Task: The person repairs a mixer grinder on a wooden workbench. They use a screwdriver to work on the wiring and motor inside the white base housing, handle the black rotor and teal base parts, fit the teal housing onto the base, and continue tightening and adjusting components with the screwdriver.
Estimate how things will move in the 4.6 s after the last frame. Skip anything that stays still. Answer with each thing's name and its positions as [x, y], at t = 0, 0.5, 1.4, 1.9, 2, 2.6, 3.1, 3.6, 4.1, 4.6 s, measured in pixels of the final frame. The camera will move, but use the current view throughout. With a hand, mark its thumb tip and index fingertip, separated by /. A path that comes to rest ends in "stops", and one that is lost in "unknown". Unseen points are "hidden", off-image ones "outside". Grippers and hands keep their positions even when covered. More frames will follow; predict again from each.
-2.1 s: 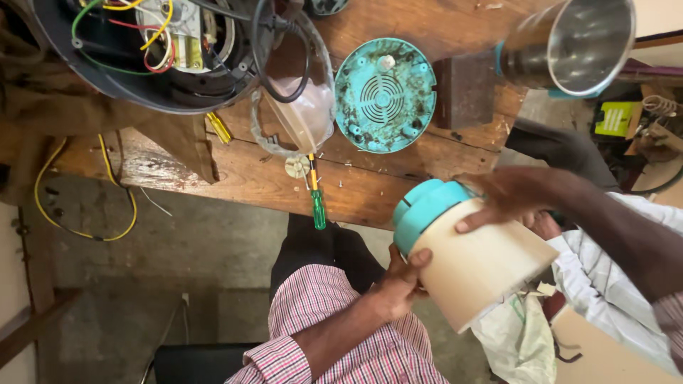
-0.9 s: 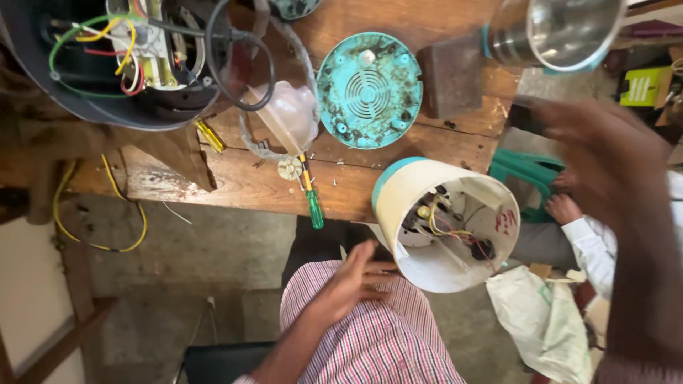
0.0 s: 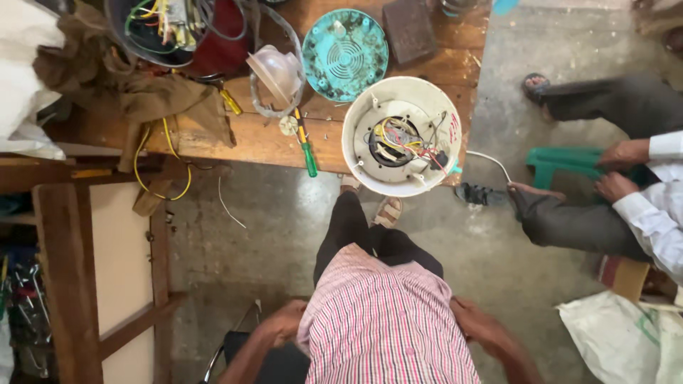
black smartphone: hidden hidden hidden [340, 236] [401, 232] [396, 225] [400, 225] [407, 238] [394, 265] [381, 275]
left hand: [324, 313]/[330, 312] [325, 277]/[329, 254] [309, 303]/[308, 284] [346, 263]/[362, 238] [398, 264]/[426, 234] [390, 262]/[420, 239] [394, 261]/[415, 245] [394, 272]/[427, 250] [383, 294]/[412, 278] [377, 304]/[406, 285]
right hand: [444, 310]/[437, 308] [442, 263]/[443, 253] [436, 260]/[436, 251] [428, 277]/[431, 268] [430, 275]/[436, 262] [405, 316]/[414, 287] [428, 340]/[423, 290] [448, 345]/[442, 318] [432, 364]/[424, 338] [424, 352]/[414, 334]

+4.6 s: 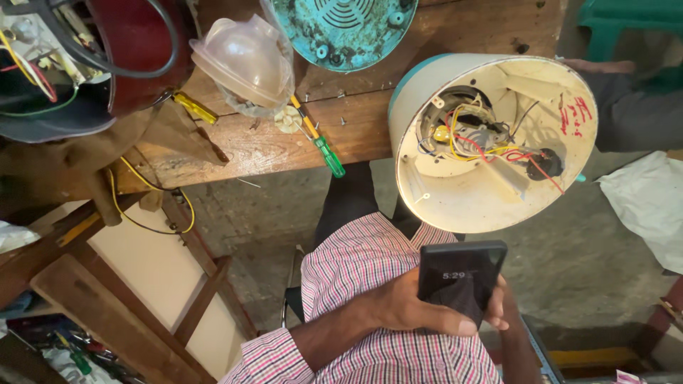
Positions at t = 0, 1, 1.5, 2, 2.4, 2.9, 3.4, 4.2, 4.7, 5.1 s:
black smartphone: [459, 286] [464, 296] [451, 295] [444, 309] [330, 229] hidden hidden hidden hidden hidden
green and yellow screwdriver: [319, 141] [319, 141] [319, 141] [319, 141] [319, 141] [319, 141] [320, 124] [359, 181] [430, 213] [458, 245]
long silver screw: hidden hidden hidden hidden hidden hidden hidden [352, 187] [347, 123] [373, 86]
left hand: [468, 330]/[490, 292] [465, 338]/[488, 310] [448, 335]/[475, 308] [439, 372]/[451, 333] [334, 247]/[318, 221] [358, 306]/[347, 273] [349, 265]/[340, 254] [332, 218]/[322, 198] [335, 113]/[351, 109] [350, 71]/[373, 63]
right hand: [481, 279]/[467, 263] [440, 277]/[434, 260] [411, 272]/[405, 256] [438, 233]/[438, 219] [452, 216]/[450, 194] [325, 155]/[330, 108] [311, 117]/[328, 100] [361, 204]/[360, 199] [414, 213]/[428, 170] [437, 234]/[451, 196]

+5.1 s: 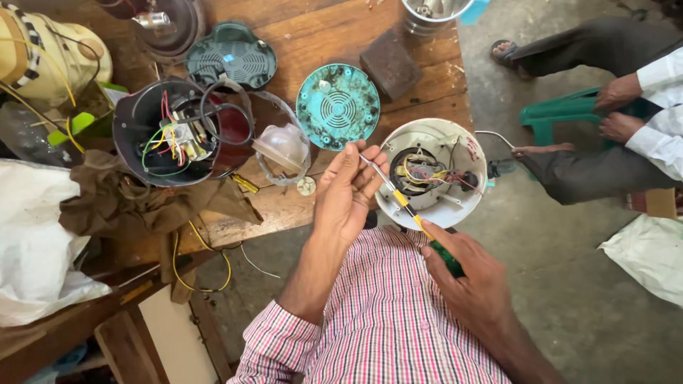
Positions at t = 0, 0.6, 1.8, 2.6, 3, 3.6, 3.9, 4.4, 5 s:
green and yellow screwdriver: [420, 223] [425, 227] [506, 203] [443, 153] [443, 150] [433, 152] [417, 146] hidden hidden
long silver screw: [364, 159] [366, 159] [426, 151] hidden hidden hidden hidden hidden hidden
left hand: [347, 150]/[363, 146] [357, 155]/[371, 151] [413, 191]/[370, 147] [432, 168]/[378, 129] [432, 167]/[379, 131] [430, 169]/[380, 132] [427, 167]/[379, 133] [424, 172]/[379, 133] [421, 172]/[379, 133]
right hand: [426, 256]/[429, 222] [447, 245]/[430, 223] [536, 223]/[521, 206] [460, 165]/[457, 149] [458, 162]/[453, 148] [445, 162]/[440, 151] [431, 153]/[427, 149] [414, 157]/[416, 147] [412, 157]/[412, 148]

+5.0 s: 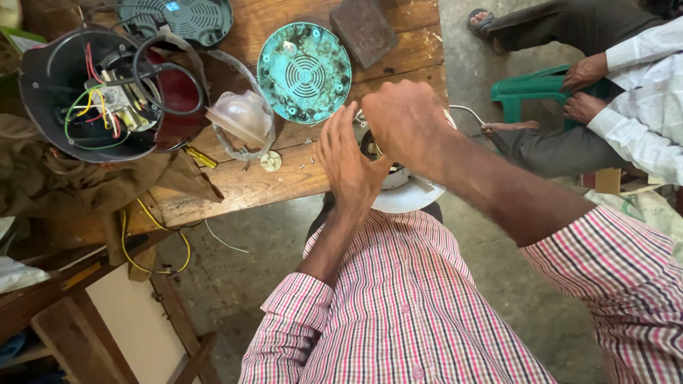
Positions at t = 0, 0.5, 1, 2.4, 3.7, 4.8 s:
right hand: [383, 133]/[384, 123] [385, 134]/[383, 123] [375, 131]/[373, 102] [379, 121]/[388, 114] [380, 121]/[386, 115] [386, 128]/[382, 117]

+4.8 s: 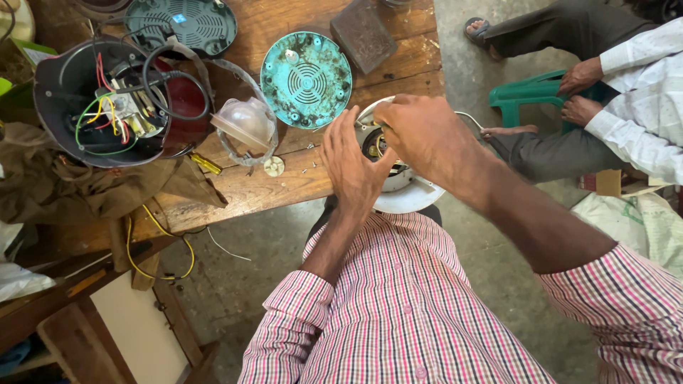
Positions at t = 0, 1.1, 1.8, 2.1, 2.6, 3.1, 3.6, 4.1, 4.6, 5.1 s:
green and yellow screwdriver: hidden [397, 122] [425, 133] [445, 135] [472, 142] [484, 145] [491, 143] [468, 144] [451, 135] [447, 134]
left hand: [393, 145]/[352, 108] [391, 144]/[351, 107] [385, 140]/[374, 107] [385, 134]/[386, 128] [391, 140]/[394, 129] [389, 138]/[397, 124] [418, 145]/[424, 129] [369, 142]/[354, 113] [368, 130]/[347, 113] [371, 131]/[350, 115]
right hand: [387, 131]/[382, 121] [404, 128]/[403, 116] [441, 148]/[442, 135] [465, 151]/[466, 134] [497, 157]/[501, 137] [514, 171]/[507, 146] [509, 155]/[544, 132] [476, 151]/[494, 138] [458, 143]/[469, 134] [448, 143]/[460, 138]

